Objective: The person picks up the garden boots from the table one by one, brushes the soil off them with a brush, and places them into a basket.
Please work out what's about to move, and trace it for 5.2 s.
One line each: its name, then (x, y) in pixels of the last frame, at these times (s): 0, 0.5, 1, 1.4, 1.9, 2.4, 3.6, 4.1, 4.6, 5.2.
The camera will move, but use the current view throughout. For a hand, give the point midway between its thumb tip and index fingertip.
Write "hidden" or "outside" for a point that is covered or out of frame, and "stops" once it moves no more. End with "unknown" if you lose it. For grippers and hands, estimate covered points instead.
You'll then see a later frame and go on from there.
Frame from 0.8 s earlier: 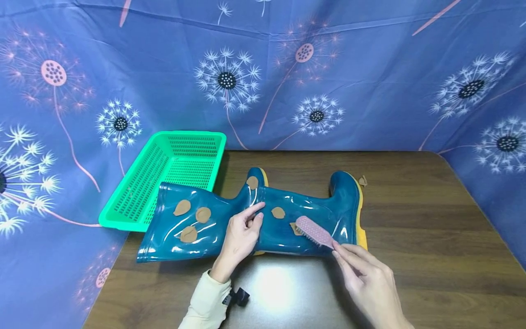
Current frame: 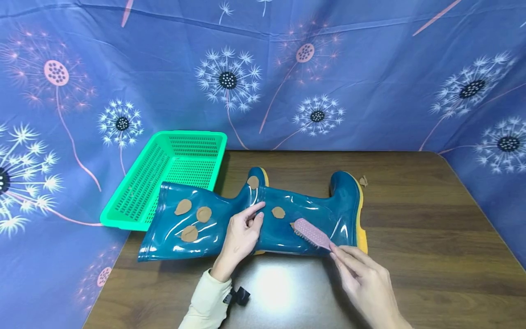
pink brush: (316, 236) (318, 231) (316, 232) (324, 227) (306, 236) (326, 226) (310, 238) (324, 230) (316, 236) (353, 218)
brown leaf-shaped soil patch: (293, 226) (296, 229) (298, 229) (297, 228) (297, 228) (297, 228) hidden (304, 225) (311, 220) (329, 207)
right hand: (341, 255) (338, 253) (334, 252) (335, 249) (332, 251) (337, 249) (333, 254) (339, 254) (341, 251) (364, 241)

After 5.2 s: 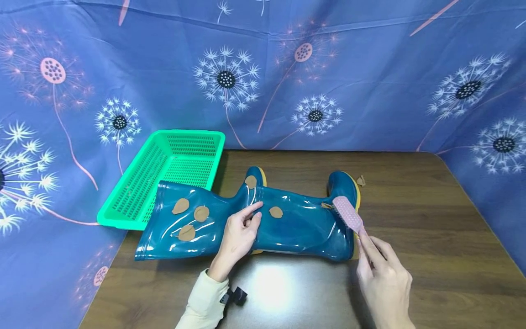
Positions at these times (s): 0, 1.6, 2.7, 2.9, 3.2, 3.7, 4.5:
pink brush: (351, 218) (373, 221) (285, 222) (297, 215) (298, 215) (288, 219) (301, 214)
brown leaf-shaped soil patch: (327, 207) hidden (375, 225) stops
right hand: (362, 241) (386, 238) (306, 236) stops

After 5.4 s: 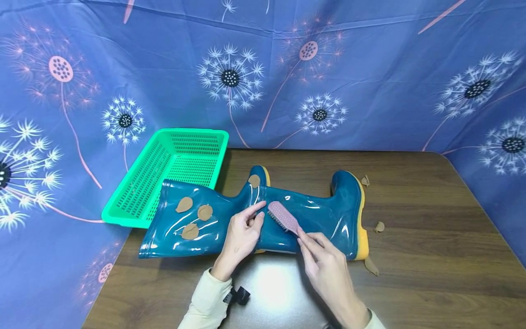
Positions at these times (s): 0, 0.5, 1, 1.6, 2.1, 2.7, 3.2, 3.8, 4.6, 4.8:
pink brush: (287, 220) (300, 218) (290, 223) (314, 214) (292, 219) (322, 206) (322, 206) (358, 204) (389, 216) (400, 217)
brown leaf-shaped soil patch: (281, 212) (282, 212) (282, 212) (282, 211) (291, 205) (302, 193) hidden hidden hidden hidden
left hand: (269, 209) (269, 209) (270, 209) (270, 208) (270, 209) (269, 209) (271, 209) (271, 204) (302, 180) (313, 177)
right hand: (307, 236) (310, 236) (312, 239) (322, 234) (314, 236) (328, 228) (334, 226) (376, 222) (411, 234) (421, 236)

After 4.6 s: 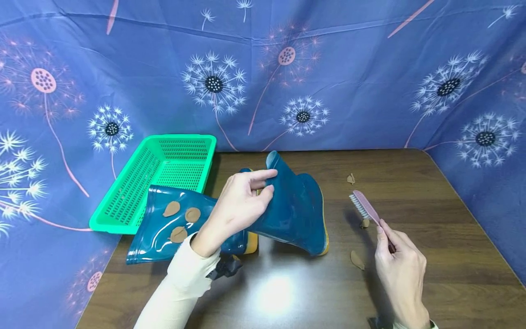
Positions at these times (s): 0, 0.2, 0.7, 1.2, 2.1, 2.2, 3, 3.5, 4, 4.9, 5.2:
pink brush: (369, 211) (379, 211) (398, 214) (399, 217) (403, 218) (403, 219) (388, 216) (359, 212) (307, 209) (282, 212) (280, 211)
teal rubber boot with yellow sole: (292, 210) (294, 209) (300, 211) (306, 211) (336, 223) (331, 222) (302, 201) (281, 205) (282, 210) stops
brown leaf-shaped soil patch: hidden hidden hidden hidden (340, 207) (338, 204) (294, 184) (263, 196) (264, 204) stops
left hand: (281, 179) (291, 176) (305, 181) (322, 194) (346, 176) (345, 174) (286, 159) (228, 173) (236, 192) stops
right hand: (389, 227) (399, 229) (420, 233) (423, 236) (427, 239) (426, 239) (410, 235) (381, 229) (328, 225) (295, 229) (296, 228)

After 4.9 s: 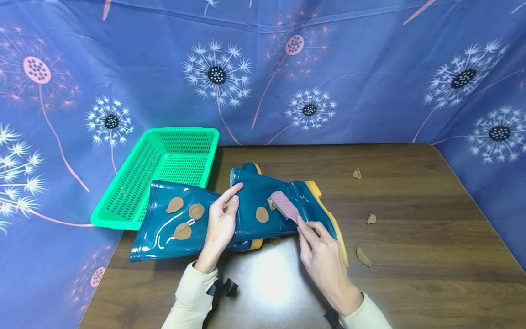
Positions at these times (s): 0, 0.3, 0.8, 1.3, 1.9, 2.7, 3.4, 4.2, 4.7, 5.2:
brown leaf-shaped soil patch: (272, 203) (272, 203) (272, 202) (271, 202) (270, 203) (270, 203) (270, 205) (274, 203) (273, 196) (284, 199)

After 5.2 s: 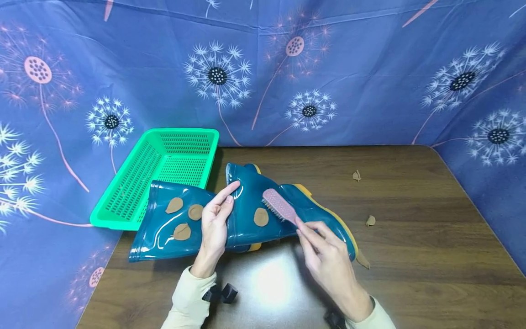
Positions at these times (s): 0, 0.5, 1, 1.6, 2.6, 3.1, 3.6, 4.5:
pink brush: (284, 208) (310, 207) (315, 201) (319, 203) (307, 209) (321, 201) (320, 201) (267, 227)
brown leaf-shaped soil patch: (283, 200) (294, 202) (299, 200) (300, 199) (303, 196) (305, 194) (309, 196) (318, 201)
right hand: (309, 223) (318, 221) (327, 219) (327, 221) (325, 222) (331, 220) (331, 219) (288, 246)

